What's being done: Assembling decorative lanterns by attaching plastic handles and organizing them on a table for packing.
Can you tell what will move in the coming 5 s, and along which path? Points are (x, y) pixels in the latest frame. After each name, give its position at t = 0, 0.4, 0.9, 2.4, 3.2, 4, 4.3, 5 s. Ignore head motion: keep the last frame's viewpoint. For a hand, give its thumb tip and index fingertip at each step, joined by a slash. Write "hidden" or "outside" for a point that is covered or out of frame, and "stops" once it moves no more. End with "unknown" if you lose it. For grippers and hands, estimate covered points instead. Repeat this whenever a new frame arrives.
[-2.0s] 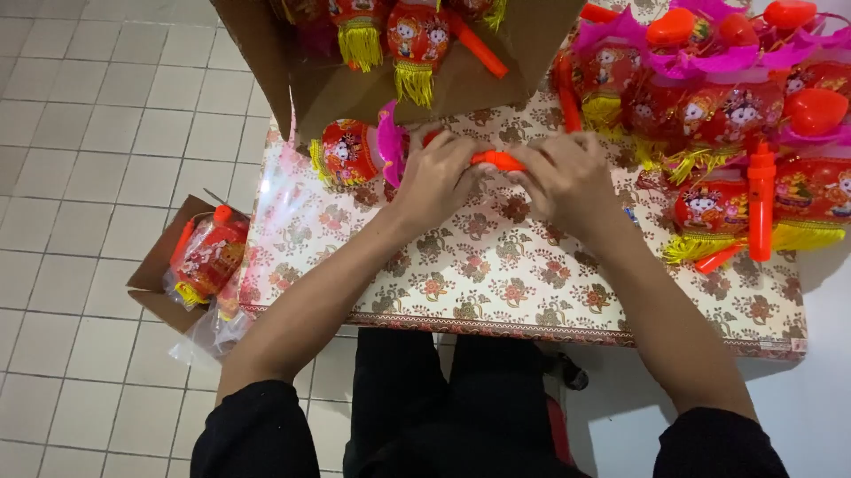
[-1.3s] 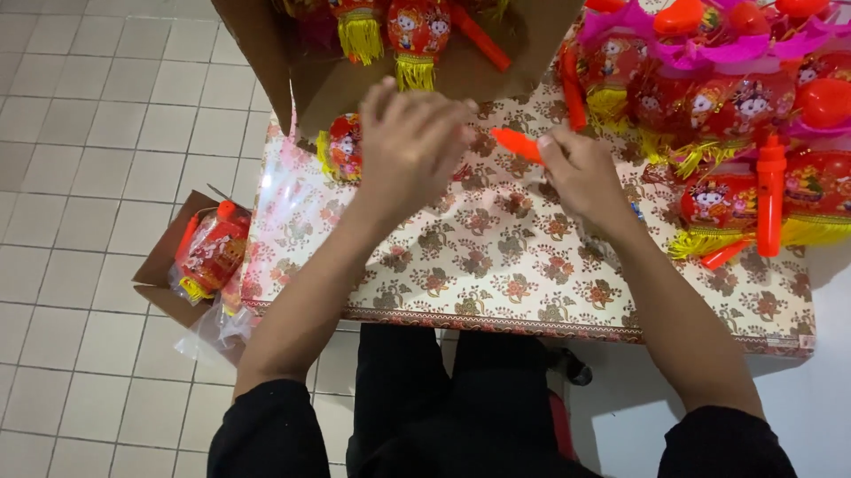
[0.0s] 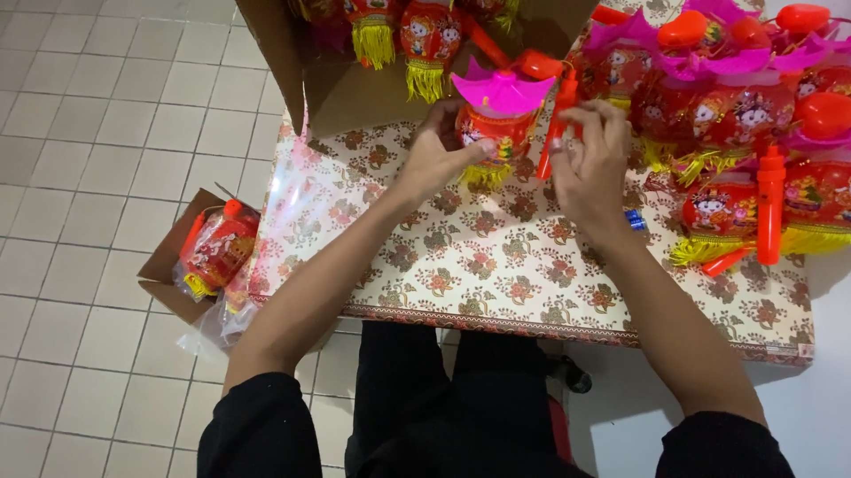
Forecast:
red lantern with pink roof: (496, 125) (496, 123) (494, 119) (495, 130) (504, 143) (480, 153) (471, 168) (462, 183)
orange plastic handle: (556, 127) (561, 104) (552, 83) hidden (578, 114) (531, 199) (533, 235) (423, 267)
left hand: (495, 151)/(473, 111) (498, 151)/(473, 108) (494, 161)/(463, 105) (514, 178)/(464, 111) (475, 163)/(484, 108) (437, 128)/(468, 135) (433, 154)/(433, 165) (460, 110)/(474, 110)
right hand: (562, 139)/(563, 116) (529, 160)/(533, 174) (537, 160)/(536, 143) (504, 193)/(516, 194) (539, 157)/(534, 157) (553, 183)/(537, 146) (513, 229)/(512, 204) (496, 199)/(498, 182)

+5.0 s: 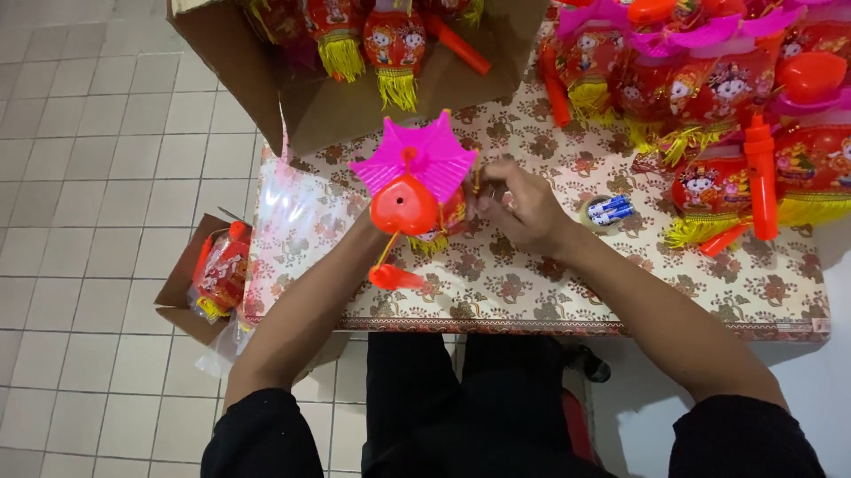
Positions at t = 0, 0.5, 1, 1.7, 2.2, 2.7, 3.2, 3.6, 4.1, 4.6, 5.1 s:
red lantern with pink roof: (423, 193) (417, 156) (470, 129) (453, 118) (465, 122) (457, 121) (447, 119) (445, 118) (456, 129) (469, 131) (503, 135)
orange plastic handle: (396, 279) (435, 231) (533, 123) (502, 71) hidden hidden hidden (509, 102) (535, 119) (536, 102) hidden
left hand: (414, 119)/(431, 117) (414, 127)/(432, 103) (444, 166)/(435, 98) (425, 154)/(421, 89) (458, 169)/(434, 94) (451, 166)/(421, 90) (421, 152)/(416, 91) (408, 147)/(424, 103) (414, 154)/(428, 112) (450, 169)/(444, 108) (471, 207)/(454, 117)
right hand: (473, 200)/(475, 182) (483, 191)/(489, 187) (542, 138)/(546, 130) (468, 202)/(471, 226) (479, 184)/(473, 196) (470, 185)/(466, 203) (478, 185)/(467, 184) (476, 184)/(483, 211) (480, 182)/(490, 206) (492, 176)/(500, 123) (504, 188)/(514, 143)

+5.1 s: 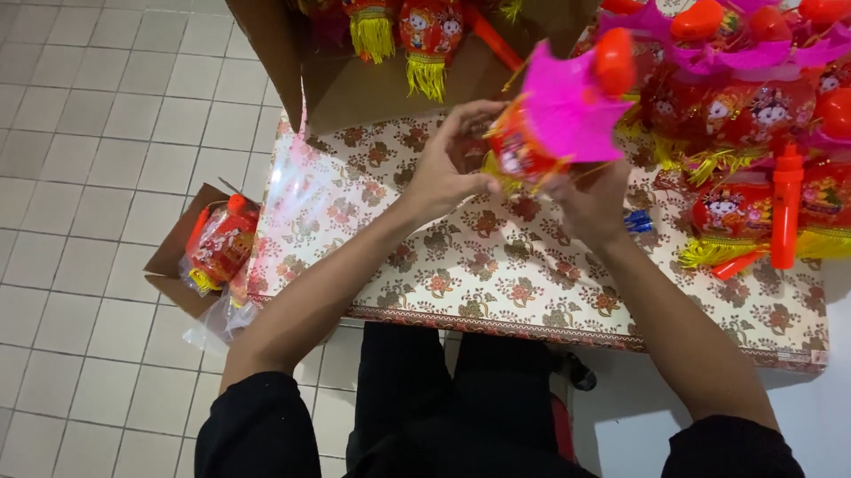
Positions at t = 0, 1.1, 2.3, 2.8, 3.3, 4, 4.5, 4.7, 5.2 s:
red lantern with pink roof: (543, 133) (522, 130) outside outside outside outside stops
orange plastic handle: hidden (592, 133) outside outside outside outside hidden hidden hidden
red lantern with pink roof: (429, 27) (429, 27) (429, 27) (429, 27) (429, 27) (442, 31) (440, 61) (424, 66) (393, 83)
orange plastic handle: (495, 42) (495, 42) (495, 42) (495, 42) (495, 42) (495, 42) (495, 42) (495, 42) (510, 118)
left hand: (504, 203)/(496, 109) (504, 179)/(489, 109) outside outside (820, 123)/(821, 107) (465, 61)/(420, 21) (458, 85)/(410, 45) (422, 82)/(419, 83) (344, 84)/(384, 84)
right hand: (534, 187)/(548, 143) (588, 165)/(574, 149) outside outside outside (662, 128)/(670, 109) (519, 150)/(524, 129) (520, 151)/(524, 127) (496, 174)/(511, 124)

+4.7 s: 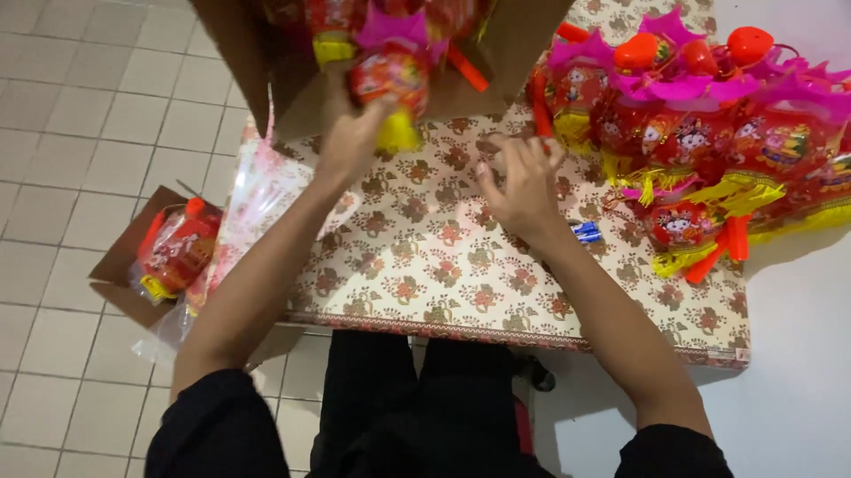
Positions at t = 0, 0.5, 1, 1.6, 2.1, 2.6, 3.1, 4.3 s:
red lantern with pink roof: (391, 80) (360, 99) (343, 128) (339, 132) (326, 145) stops
orange plastic handle: (467, 69) (477, 136) (487, 199) (508, 158) (488, 173) (484, 186) (477, 182) (475, 174)
left hand: (388, 95)/(386, 94) (311, 94)/(351, 96) (294, 103)/(361, 77) (313, 104)/(350, 90) (420, 133)/(432, 123) (469, 195)/(451, 171) (467, 189)/(454, 170) (466, 180)/(455, 165)
right hand: (481, 163)/(485, 141) (459, 184)/(473, 137) (475, 186)/(478, 200) (508, 167)/(506, 159) (488, 174)/(488, 171) (477, 188)/(474, 180) (476, 191)/(481, 174) (482, 181)/(479, 168)

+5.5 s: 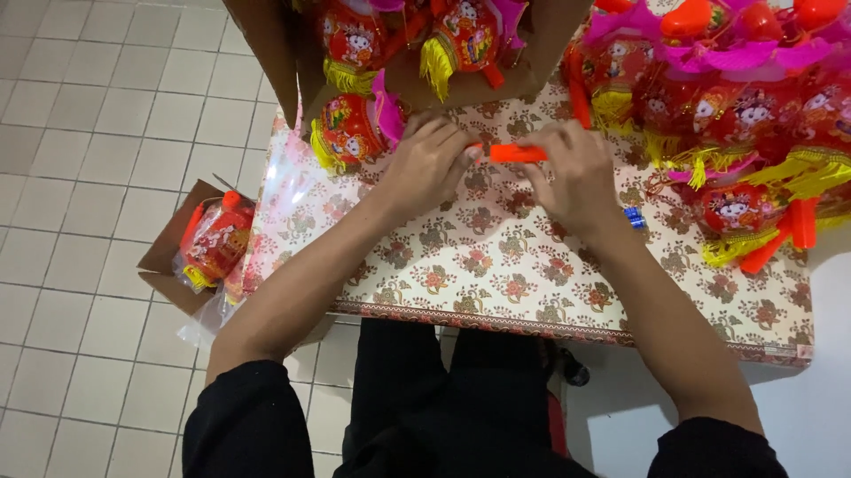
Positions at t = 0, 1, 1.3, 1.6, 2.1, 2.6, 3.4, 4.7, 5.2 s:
orange plastic handle: (519, 154) (506, 188) (496, 168) (495, 170) (490, 181) (458, 125) (492, 180) (476, 174) (472, 177)
blue and white battery: (633, 212) (633, 212) (633, 212) (633, 212) (633, 212) (633, 212) (633, 212) (521, 148) (519, 163)
left hand: (479, 151)/(477, 147) (495, 187)/(512, 161) (476, 167)/(502, 142) (497, 188)/(505, 157) (493, 192)/(496, 168) (460, 135)/(475, 112) (491, 193)/(496, 166) (493, 188)/(473, 179) (492, 193)/(475, 179)
right hand: (518, 161)/(524, 141) (495, 198)/(515, 190) (506, 182)/(512, 175) (507, 178)/(510, 171) (507, 184)/(514, 172) (505, 185)/(501, 182) (582, 160)/(586, 147) (528, 124)/(508, 124) (533, 153)/(557, 141)

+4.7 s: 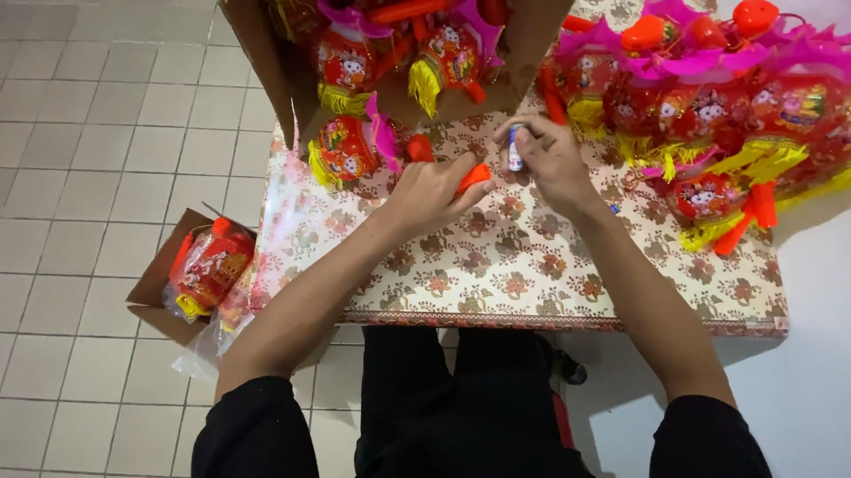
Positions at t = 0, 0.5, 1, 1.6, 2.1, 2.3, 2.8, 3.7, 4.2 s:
orange plastic handle: (472, 178) (469, 181) (473, 185) (476, 191) (472, 180) (469, 185) (472, 188) (477, 198) (482, 181)
blue and white battery: (516, 149) (518, 162) (508, 180) (498, 186) hidden hidden hidden hidden hidden
blue and white battery: (613, 208) (613, 208) (613, 208) (613, 208) (613, 208) (613, 208) (580, 155) (486, 196) (486, 174)
left hand: (489, 190)/(469, 183) (490, 194)/(471, 183) (492, 197)/(472, 187) (489, 203)/(487, 181) (488, 189)/(471, 182) (486, 194)/(482, 181) (488, 198)/(480, 186) (490, 216)/(486, 189) (480, 218)/(498, 161)
right hand: (518, 129)/(498, 131) (525, 154)/(545, 142) (512, 185)/(531, 179) (490, 195)/(504, 197) (560, 171)/(560, 157) (593, 210)/(605, 174) (580, 163)/(603, 161) (490, 201)/(493, 180) (471, 205)/(468, 179)

